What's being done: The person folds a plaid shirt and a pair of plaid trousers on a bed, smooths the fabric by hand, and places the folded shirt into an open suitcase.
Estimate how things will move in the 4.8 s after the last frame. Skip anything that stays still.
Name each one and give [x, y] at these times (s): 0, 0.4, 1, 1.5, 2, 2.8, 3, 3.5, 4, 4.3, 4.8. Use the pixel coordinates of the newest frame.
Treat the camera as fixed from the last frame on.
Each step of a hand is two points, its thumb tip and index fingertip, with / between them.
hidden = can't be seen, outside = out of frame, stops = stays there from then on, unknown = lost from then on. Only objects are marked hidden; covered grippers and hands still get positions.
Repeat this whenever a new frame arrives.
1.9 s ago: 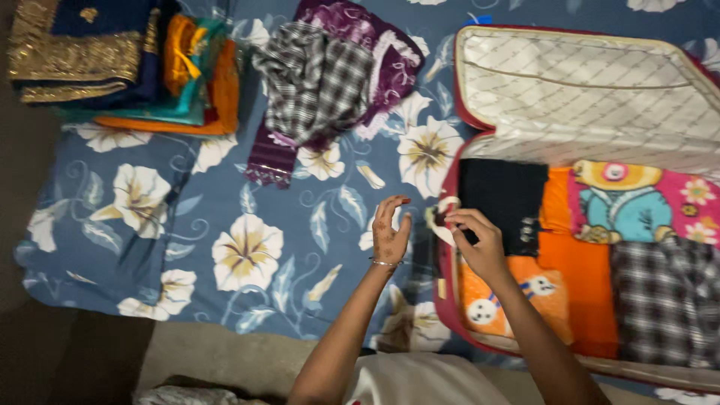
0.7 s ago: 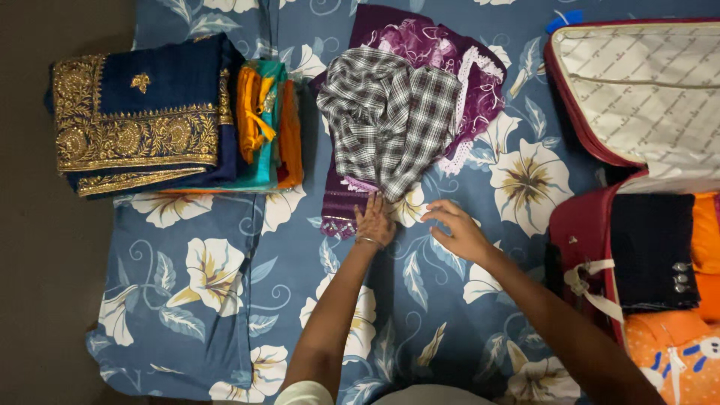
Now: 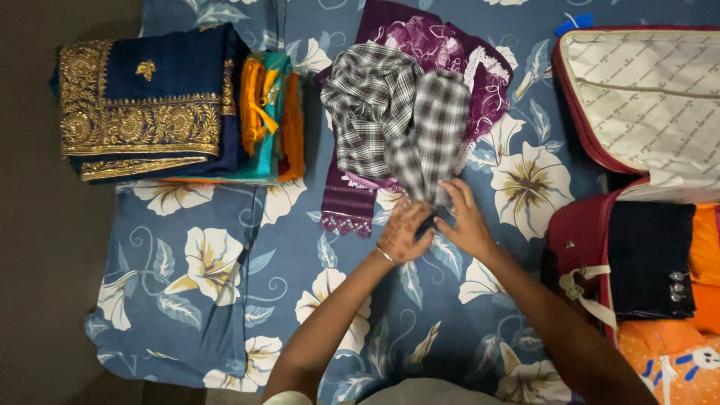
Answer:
black and white plaid trousers: [396, 121] [394, 148] [401, 229] [423, 314] [408, 333] [339, 294] [343, 296] [346, 302] [334, 297] [303, 298] [271, 291]
left hand: [431, 233]/[430, 210] [432, 264]/[439, 233] [412, 277]/[425, 259] outside/[487, 386] [394, 335]/[405, 316] [284, 330]/[285, 313] [296, 309]/[295, 291] [319, 273]/[322, 262] [291, 272]/[290, 273] [204, 272]/[202, 265] [168, 269]/[149, 250]
right hand: [437, 220]/[438, 187] [440, 257]/[439, 246] [476, 353]/[469, 340] [463, 323]/[452, 303] [443, 360]/[428, 341] [385, 349]/[379, 327] [400, 315]/[400, 296] [431, 279]/[459, 258] [407, 256]/[419, 242] [459, 268]/[468, 262] [433, 268]/[451, 258]

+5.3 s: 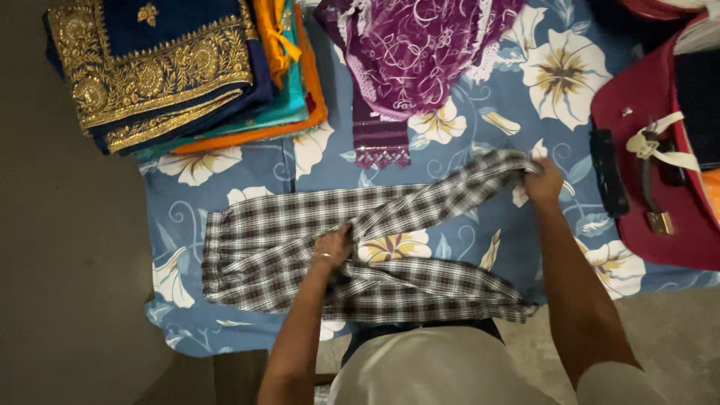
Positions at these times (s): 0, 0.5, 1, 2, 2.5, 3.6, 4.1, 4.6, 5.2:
black and white plaid trousers: [354, 231] [356, 229] [357, 234] [375, 239] [365, 217] [356, 216] [357, 224] [350, 223] [366, 232]
left hand: [351, 242]/[347, 223] [339, 241]/[333, 228] [327, 205]/[321, 179] [232, 199]/[228, 196] [239, 202]/[204, 185] [211, 264]/[196, 268] [211, 238]/[184, 236] [244, 227]/[217, 209] [337, 254]/[319, 214]
right hand: [528, 167]/[531, 154] [571, 212]/[578, 203] [534, 206]/[532, 191] [562, 169]/[576, 167] [555, 129]/[575, 113] [397, 246]/[390, 227] [374, 244]/[373, 228] [338, 245]/[341, 228] [435, 210]/[446, 182]

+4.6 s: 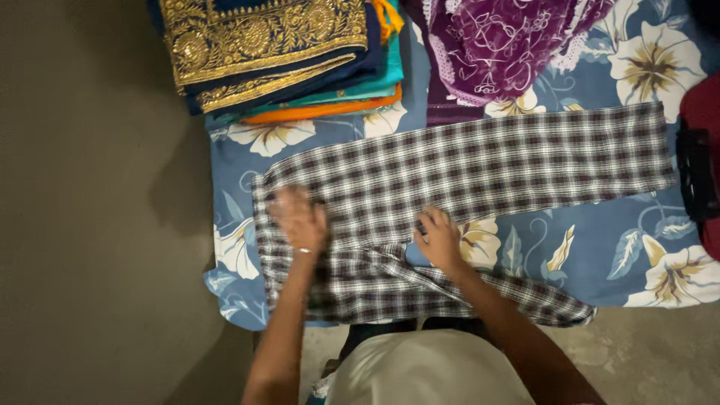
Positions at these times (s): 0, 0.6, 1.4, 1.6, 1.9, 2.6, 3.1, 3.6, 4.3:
black and white plaid trousers: [411, 214] [420, 225] [407, 225] stops
left hand: [318, 207]/[298, 185] [403, 243]/[386, 201] [468, 173]/[446, 152] [466, 175]/[446, 153] [465, 173]/[448, 152] [466, 177]/[448, 154] [464, 175]/[447, 153] [463, 173]/[444, 152] [411, 190]/[402, 164]
right hand: [414, 233]/[417, 216] [511, 205]/[526, 177] [593, 179]/[620, 163] [519, 173]/[529, 150] [527, 175]/[524, 147] [479, 173]/[474, 147] [601, 138]/[630, 113] [611, 169]/[631, 149] [461, 190]/[466, 164]

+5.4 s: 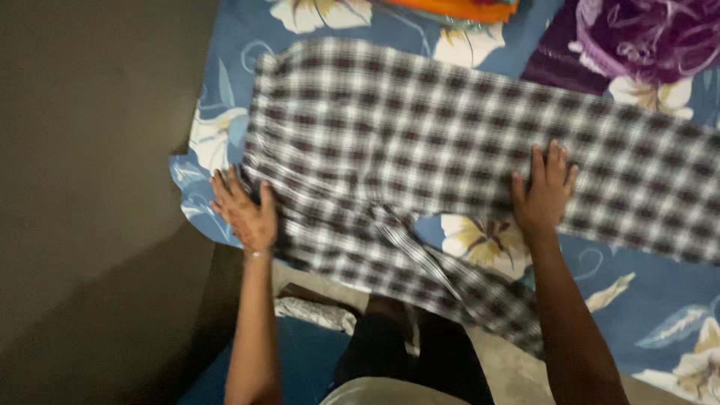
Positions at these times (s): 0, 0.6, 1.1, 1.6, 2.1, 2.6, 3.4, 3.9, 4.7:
black and white plaid trousers: [422, 186] [424, 176] [424, 188] [469, 202] [457, 189] [469, 190] [489, 148] [488, 158] [480, 157]
left hand: [270, 183]/[233, 164] [462, 302]/[475, 280] [463, 278]/[466, 266] [477, 255]/[478, 234] [394, 281]/[404, 269] [301, 264]/[297, 260] [305, 67]/[285, 36] [305, 63]/[293, 42] [494, 209]/[497, 195]
right hand: [516, 172]/[536, 146] [534, 332]/[538, 318] [678, 401]/[679, 402] outside [563, 338]/[560, 324] [596, 344]/[581, 328] [659, 149]/[662, 143] [693, 144]/[699, 130] [623, 299]/[646, 287]

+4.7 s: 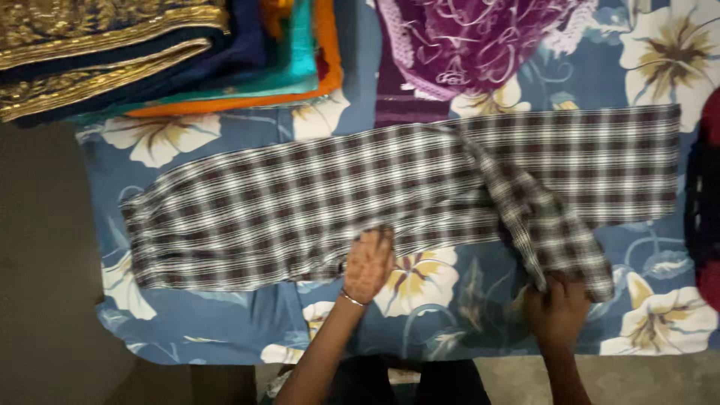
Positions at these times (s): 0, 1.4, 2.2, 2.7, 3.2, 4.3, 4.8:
left hand: [395, 254]/[391, 241] [369, 140]/[364, 134] [373, 135]/[363, 131] [396, 208]/[368, 180] [308, 241]/[280, 220] [457, 187]/[452, 151] [467, 184]/[457, 147]
right hand: [540, 292]/[551, 275] [661, 137]/[666, 141] [660, 133]/[672, 127] [641, 151]/[667, 130] [605, 216]/[617, 185] [537, 186]/[563, 165] [601, 145]/[631, 109]

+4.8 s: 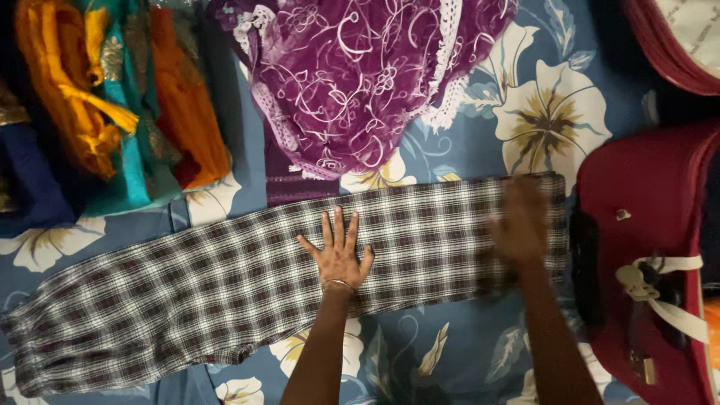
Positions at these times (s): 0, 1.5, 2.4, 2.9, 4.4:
black and white plaid trousers: [304, 264] [304, 264] [301, 259] [302, 260] [317, 243]
left hand: [367, 248]/[354, 213] [123, 281]/[66, 264] [67, 309]/[60, 316] [60, 314]/[29, 327] [231, 312]/[213, 296]
right hand: [485, 213]/[509, 180] [358, 232]/[367, 198] [244, 282]/[258, 254] [354, 275]/[364, 243] [246, 346]/[235, 315]

